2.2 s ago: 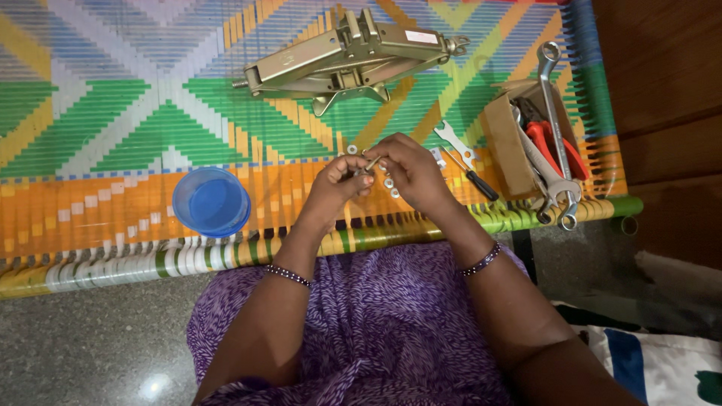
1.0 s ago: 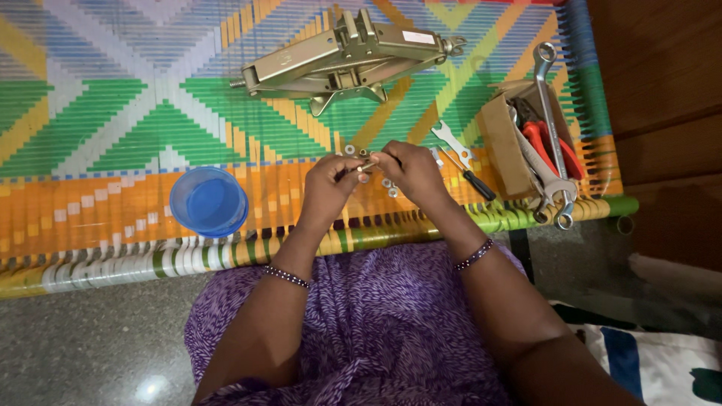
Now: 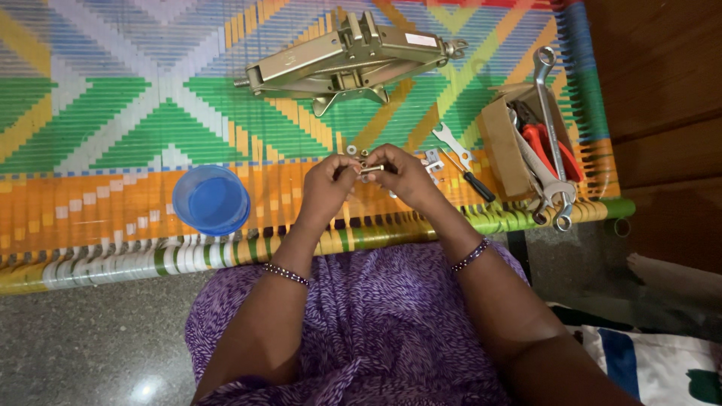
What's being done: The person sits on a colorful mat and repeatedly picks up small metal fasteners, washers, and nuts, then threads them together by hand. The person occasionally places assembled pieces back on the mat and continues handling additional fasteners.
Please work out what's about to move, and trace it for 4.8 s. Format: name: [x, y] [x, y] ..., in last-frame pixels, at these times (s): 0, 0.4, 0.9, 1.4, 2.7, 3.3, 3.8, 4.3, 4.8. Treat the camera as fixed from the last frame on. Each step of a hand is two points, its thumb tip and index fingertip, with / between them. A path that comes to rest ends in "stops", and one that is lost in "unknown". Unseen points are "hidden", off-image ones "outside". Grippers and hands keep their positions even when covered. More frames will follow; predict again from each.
right hand: [368, 176]/[368, 163] [364, 170]/[362, 164] [371, 158]/[365, 170] [367, 166]/[368, 163] [369, 169]/[371, 167] [370, 165]/[370, 173] [375, 158]/[378, 180] [371, 166]/[372, 161] [370, 167]/[370, 167]

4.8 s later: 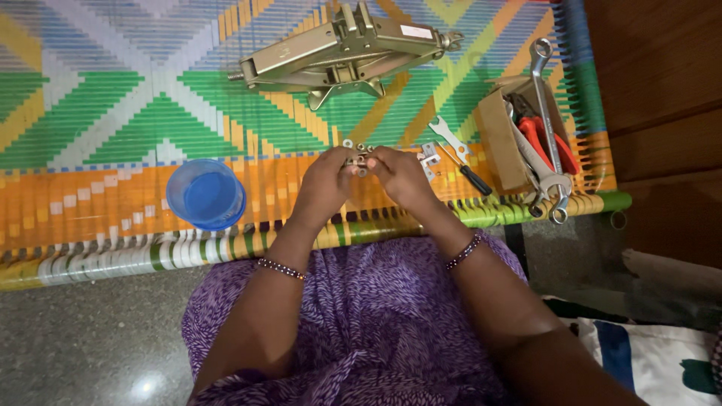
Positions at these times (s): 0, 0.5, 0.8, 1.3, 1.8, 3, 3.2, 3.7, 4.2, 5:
left hand: [354, 167]/[354, 152] [361, 171]/[361, 157] [356, 166]/[363, 160] [359, 171]/[361, 166] [358, 167]/[355, 156] [361, 165]/[355, 140] [360, 165]/[353, 146] [360, 165]/[354, 154] [363, 168]/[360, 158] [362, 168]/[358, 161]

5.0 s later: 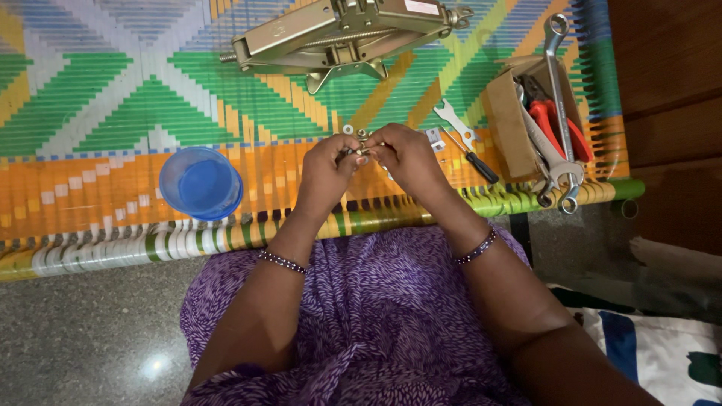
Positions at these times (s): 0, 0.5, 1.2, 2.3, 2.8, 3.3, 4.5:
left hand: [361, 158]/[357, 151] [360, 157]/[361, 150] [360, 154]/[365, 150] [365, 156]/[374, 156] [363, 157]/[374, 142] [365, 163]/[369, 140] [356, 147]/[354, 139]
right hand: [373, 150]/[372, 142] [369, 149]/[371, 147] [376, 147]/[375, 135] [375, 143]/[377, 132] [378, 136]/[390, 139] [379, 148]/[372, 136] [389, 124]/[383, 135]

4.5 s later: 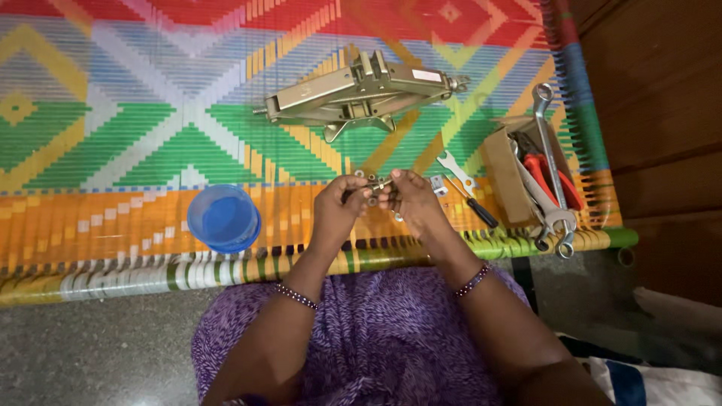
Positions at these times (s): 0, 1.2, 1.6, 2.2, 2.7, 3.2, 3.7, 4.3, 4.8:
long metal bolt with nut: [379, 186] [373, 190] [374, 191] [367, 188] [368, 192] [371, 192] [324, 167] [304, 190] [299, 194]
left hand: [366, 192]/[364, 184] [358, 188]/[359, 188] [357, 189]/[359, 193] [344, 184]/[350, 182] [363, 197]/[365, 186] [363, 192]/[364, 189] [310, 175]/[310, 178] [294, 200]/[293, 197] [304, 196]/[310, 160]
right hand: [396, 171]/[390, 180] [377, 191]/[374, 182] [376, 192]/[374, 184] [381, 184]/[377, 183] [380, 190]/[377, 189] [379, 193]/[376, 189] [395, 176]/[395, 167] [398, 177]/[397, 172] [401, 174]/[401, 167]

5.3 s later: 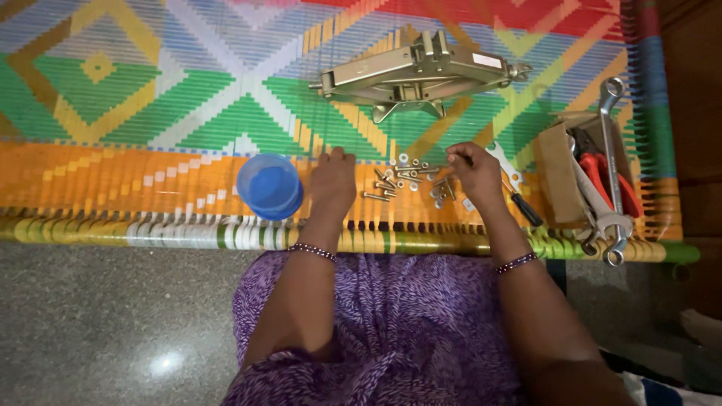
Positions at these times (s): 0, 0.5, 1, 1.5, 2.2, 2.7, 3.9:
left hand: [345, 176]/[349, 164] [373, 178]/[382, 173] [382, 176]/[383, 179] [381, 182]/[386, 175] [392, 170]/[396, 164] [395, 174]/[398, 169] [400, 165]/[400, 163]
right hand: [450, 158]/[451, 151] [452, 158]/[453, 151] [431, 183]/[426, 177] [411, 192]/[419, 183] [414, 173]/[414, 166] stops

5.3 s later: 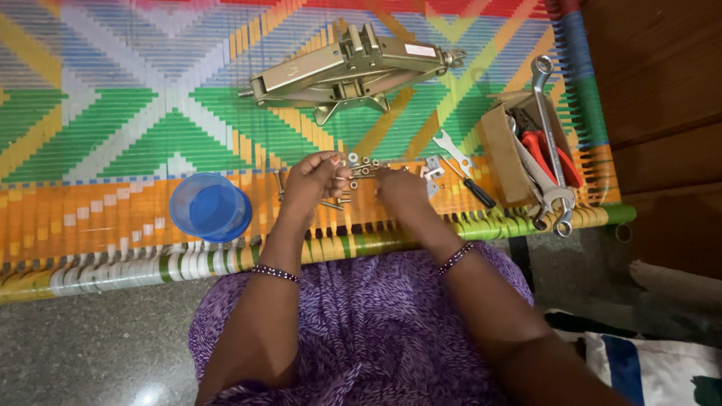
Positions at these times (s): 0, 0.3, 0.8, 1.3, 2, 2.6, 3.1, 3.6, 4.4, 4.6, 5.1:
short metal bolt: [340, 165] [340, 169] [340, 172] [342, 174] [355, 179] [356, 176] [356, 172] [354, 171] [357, 173] [357, 176] [370, 217]
small metal nut: hidden hidden hidden hidden [362, 179] [362, 176] [363, 169] [359, 169] [362, 175] [360, 178] [374, 222]
left hand: [335, 159]/[341, 159] [339, 164]/[345, 161] [342, 171]/[346, 165] [345, 171]/[349, 164] [354, 182]/[359, 173] [354, 181]/[359, 169] [354, 178]/[357, 170] [353, 172]/[358, 169] [357, 177]/[368, 169] [352, 176]/[366, 173] [368, 215]/[376, 220]
right hand: [380, 190]/[383, 182] [383, 181]/[381, 181] [363, 210]/[366, 206] [368, 205]/[373, 201] [367, 176]/[365, 173] [368, 175]/[364, 168] [368, 168]/[368, 151] [361, 170]/[362, 139] [366, 182]/[364, 150] [362, 176]/[363, 146] [382, 227]/[377, 198]

